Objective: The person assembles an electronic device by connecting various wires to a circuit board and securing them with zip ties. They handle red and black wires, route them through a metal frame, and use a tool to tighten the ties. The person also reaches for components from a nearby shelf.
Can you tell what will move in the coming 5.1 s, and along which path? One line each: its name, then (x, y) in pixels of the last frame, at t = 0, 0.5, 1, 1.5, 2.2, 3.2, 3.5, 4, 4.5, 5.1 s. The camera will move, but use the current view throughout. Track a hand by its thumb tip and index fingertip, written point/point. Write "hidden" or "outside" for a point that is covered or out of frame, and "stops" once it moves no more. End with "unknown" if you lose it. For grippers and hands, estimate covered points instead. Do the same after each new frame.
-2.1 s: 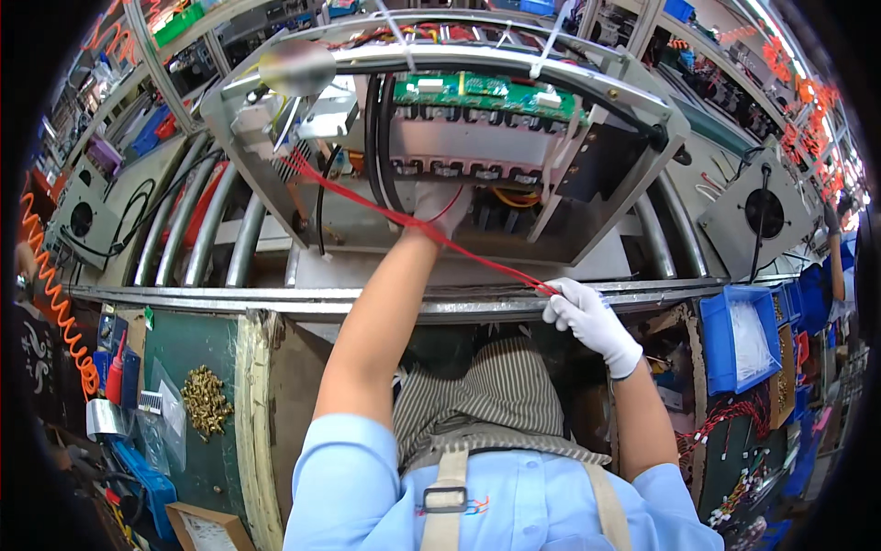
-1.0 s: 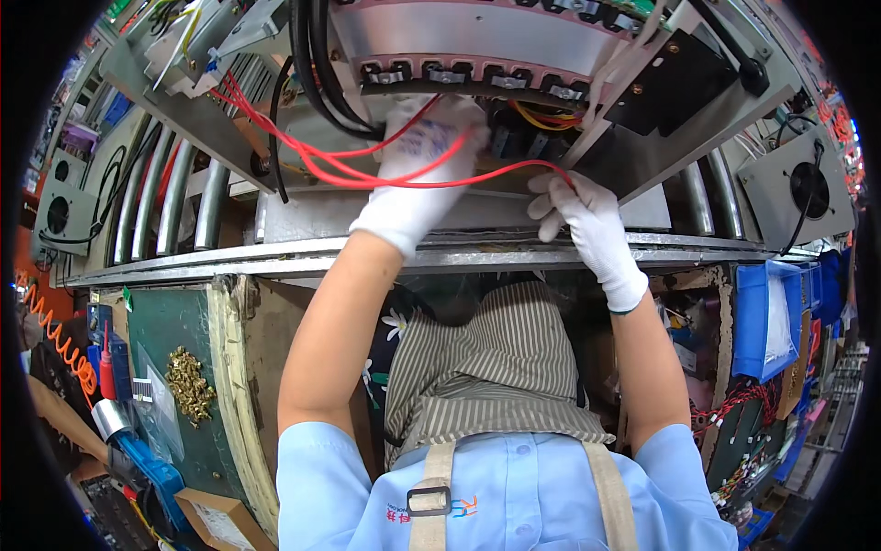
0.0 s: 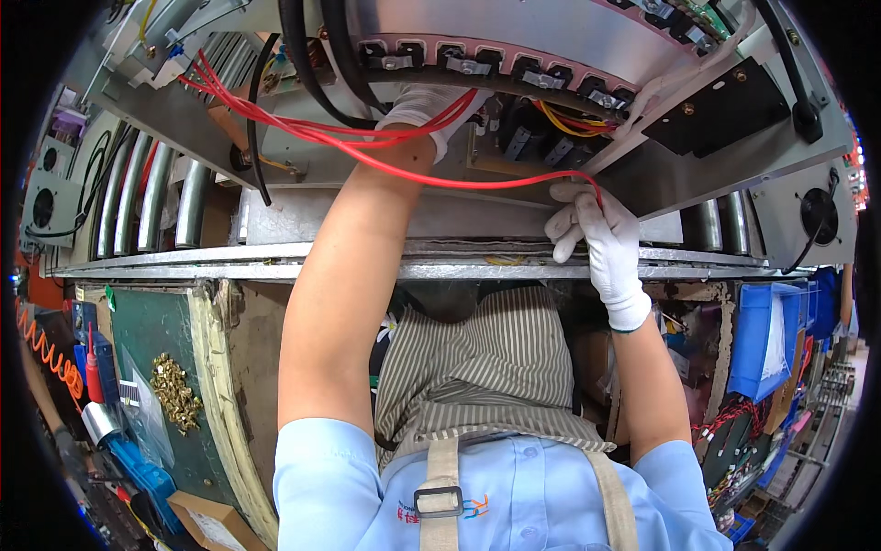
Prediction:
red wire bundle: (351, 141) (352, 140) (349, 136) (355, 126) (338, 148) (358, 136) (366, 132) (355, 138) (351, 144) (332, 155)
left hand: (481, 87)/(477, 72) (482, 88)/(478, 70) (486, 85)/(481, 63) (498, 66)/(493, 38) (538, 221)/(539, 196) (481, 95)/(482, 77) (487, 84)/(484, 69) (494, 78)/(487, 64) (505, 83)/(503, 49) (399, 237)/(407, 207)
right hand: (582, 194)/(555, 195) (583, 194)/(555, 195) (583, 197)/(557, 196) (584, 195)/(555, 195) (534, 222)/(529, 210) (531, 190)/(534, 162) (534, 187)/(532, 161) (529, 190)/(531, 164) (509, 195)/(520, 180) (777, 308)/(777, 298)

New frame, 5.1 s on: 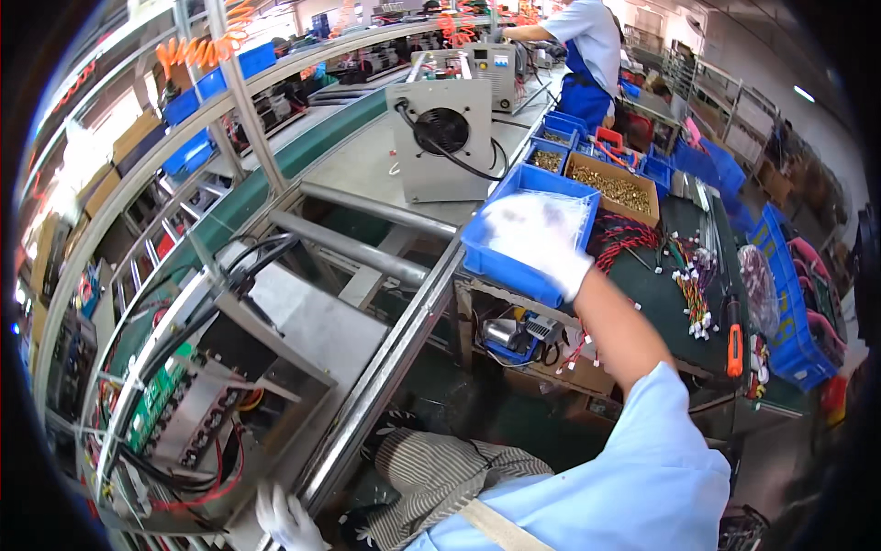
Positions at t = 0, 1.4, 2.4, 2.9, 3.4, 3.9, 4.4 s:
bunch of white zip ties: hidden (339, 464) (296, 505) (180, 516) (187, 497) (129, 469) (126, 472)
white zip tie: hidden hidden hidden (142, 435) (134, 455) (147, 473) (139, 475)
left hand: (285, 497)/(273, 483) (360, 482)/(349, 428) (279, 510)/(268, 492) (120, 474)/(123, 467) (127, 469)/(131, 461) (147, 471)/(145, 459) (140, 470)/(139, 462)
right hand: (483, 241)/(480, 233) (346, 477)/(330, 474) (290, 475)/(283, 473) (170, 430)/(168, 429) (146, 443)/(150, 438) (156, 453)/(148, 443) (156, 461)/(148, 451)

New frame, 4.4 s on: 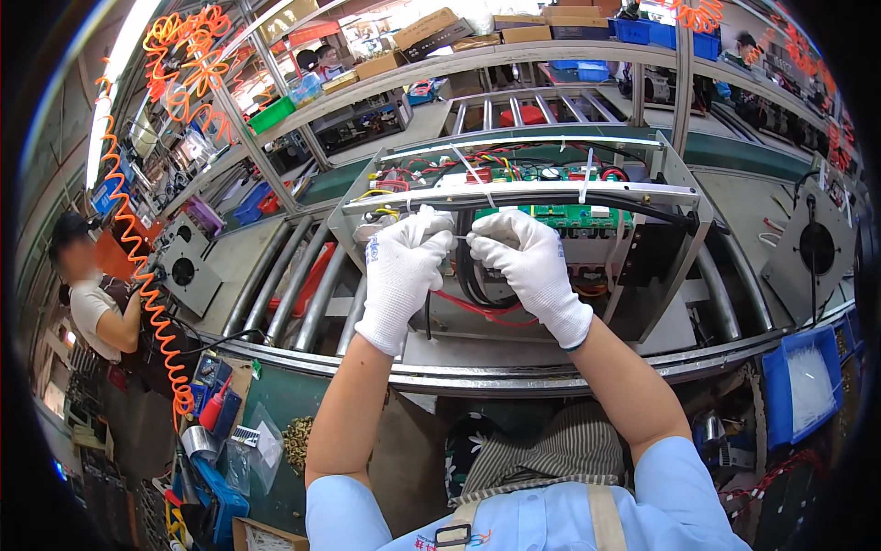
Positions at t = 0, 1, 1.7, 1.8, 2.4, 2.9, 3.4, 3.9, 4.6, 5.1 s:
red wire bundle: (475, 309) (475, 309) (475, 309) (475, 309) (475, 309) (457, 301) (450, 272) (460, 288) (470, 299) (476, 297)
bunch of white zip ties: (429, 220) (451, 225) (517, 383) (507, 383) hidden hidden hidden hidden hidden hidden
white zip tie: hidden hidden hidden (511, 372) hidden hidden hidden (450, 281) (469, 290) (468, 298)
left hand: (451, 234)/(455, 228) (457, 224)/(446, 228) (516, 403)/(528, 392) (498, 396)/(506, 384) (415, 326)/(423, 320) (437, 287)/(450, 289) (454, 311)/(460, 299) (445, 298)/(455, 288) (463, 299)/(461, 297) (462, 305)/(459, 303)
right hand: (476, 244)/(476, 231) (477, 232)/(472, 234) (522, 369)/(518, 361) (546, 346)/(538, 339) (521, 340)/(516, 307) (473, 315)/(474, 289) (469, 299)/(471, 286) (480, 280)/(472, 274) (493, 284)/(485, 277) (482, 293)/(480, 284)

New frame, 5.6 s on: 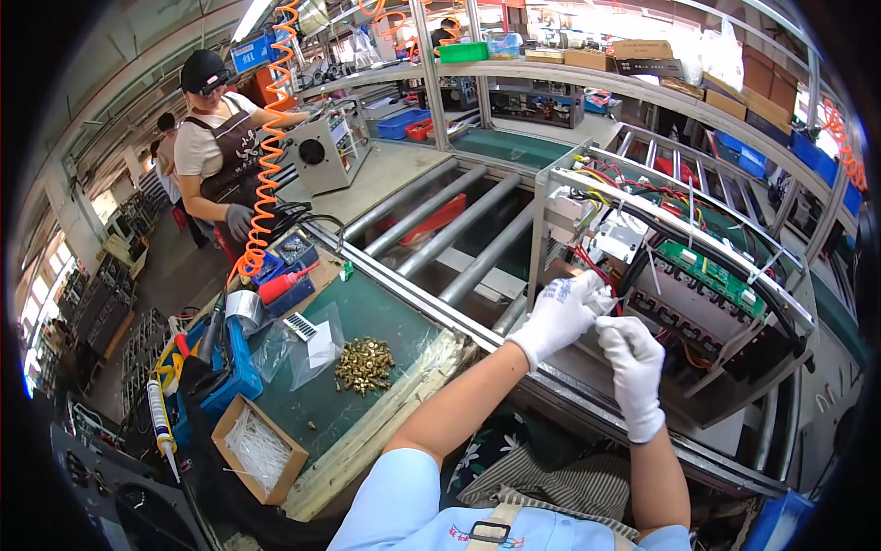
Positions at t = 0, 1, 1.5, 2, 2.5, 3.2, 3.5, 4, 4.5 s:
red wire bundle: (595, 269) (595, 269) (595, 269) (595, 269) (595, 269) (595, 269) (595, 269) (637, 330) (637, 318)
bunch of white zip ties: hidden hidden (594, 406) (588, 386) (566, 389) (530, 390) (550, 380) hidden hidden
white zip tie: hidden hidden hidden hidden hidden (621, 389) (621, 357) (645, 336) (642, 333)
left hand: (608, 299)/(595, 290) (607, 308)/(602, 305) (582, 411)/(589, 413) (577, 387)/(589, 378) (569, 392)/(580, 379) (594, 394)/(602, 377) (596, 356)/(616, 340) (622, 329)/(643, 315) (600, 337)/(604, 323)
right hand: (611, 332)/(607, 329) (602, 311)/(612, 305) (606, 401)/(605, 387) (602, 390)/(604, 367) (651, 385)/(646, 386) (641, 392)/(638, 384) (625, 366)/(652, 333) (625, 345)/(626, 337) (637, 336)/(633, 330)

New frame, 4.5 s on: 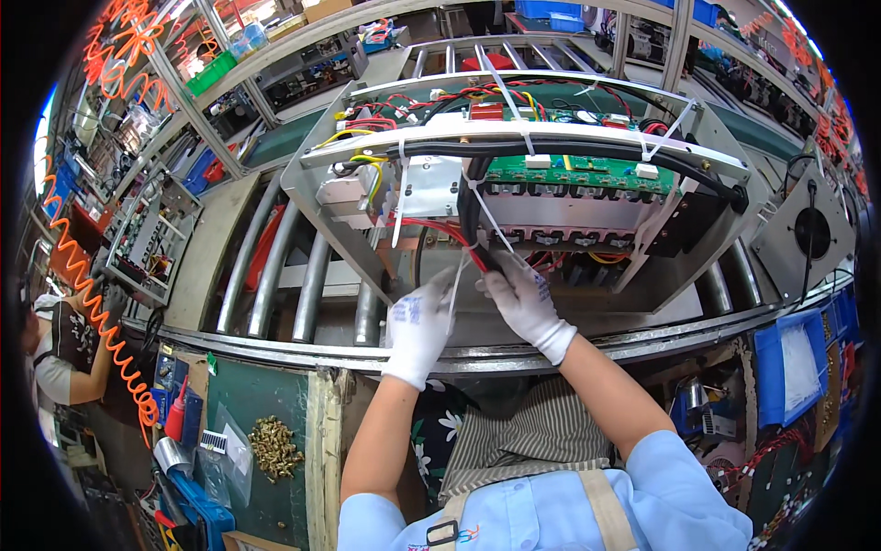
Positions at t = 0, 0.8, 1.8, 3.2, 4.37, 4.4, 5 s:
red wire bundle: (476, 258) (456, 238) stops
open metal device chassis: (523, 200) (523, 200) (523, 200) (523, 200) (627, 193) (640, 193) (652, 231)
white zip tie: (497, 266) (497, 263) (483, 281) (615, 272) stops
left hand: (454, 294)/(450, 276) (485, 279)/(483, 271) (460, 283)/(464, 272) (459, 270)/(463, 267) (341, 417)/(334, 404) (340, 419)/(333, 407) (316, 412)/(316, 405)
right hand: (493, 270)/(486, 263) (506, 273)/(502, 259) (494, 277)/(499, 265) (530, 249)/(530, 253) (788, 257)/(794, 235) (791, 257)/(797, 236) (802, 262)/(810, 248)

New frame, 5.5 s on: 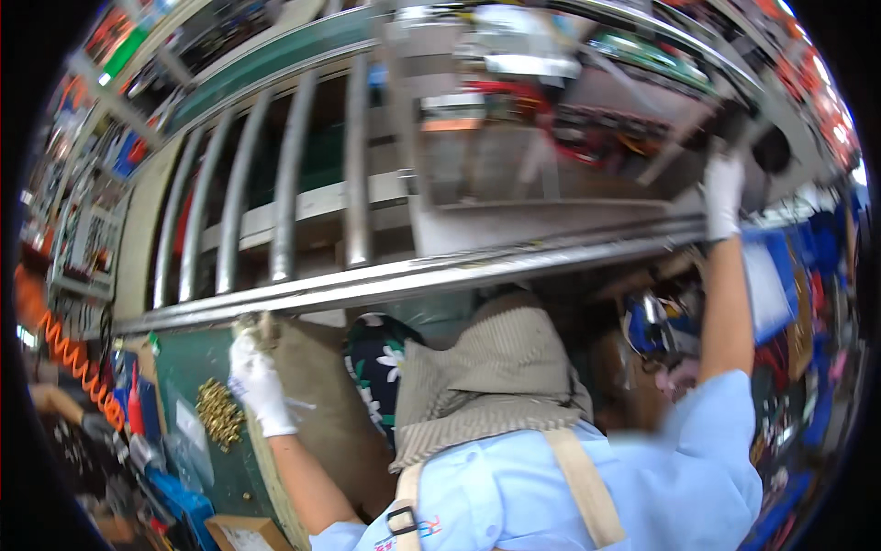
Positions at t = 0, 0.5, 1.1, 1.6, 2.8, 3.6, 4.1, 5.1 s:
open metal device chassis: (578, 110) (550, 111) (550, 111) (550, 111) (550, 111) hidden hidden hidden
pneumatic tool with orange coiled hose: hidden hidden hidden outside (226, 95) (332, 186) (343, 183) (321, 202)
left hand: (251, 353)/(249, 337) (277, 266)/(280, 244) (343, 134)/(346, 112) (257, 141)/(259, 140) (151, 341)/(156, 334) (165, 355)/(163, 354) (153, 322)/(154, 334) (157, 340)/(158, 360)
right hand: (709, 148)/(718, 153) (799, 218)/(813, 194) unknown

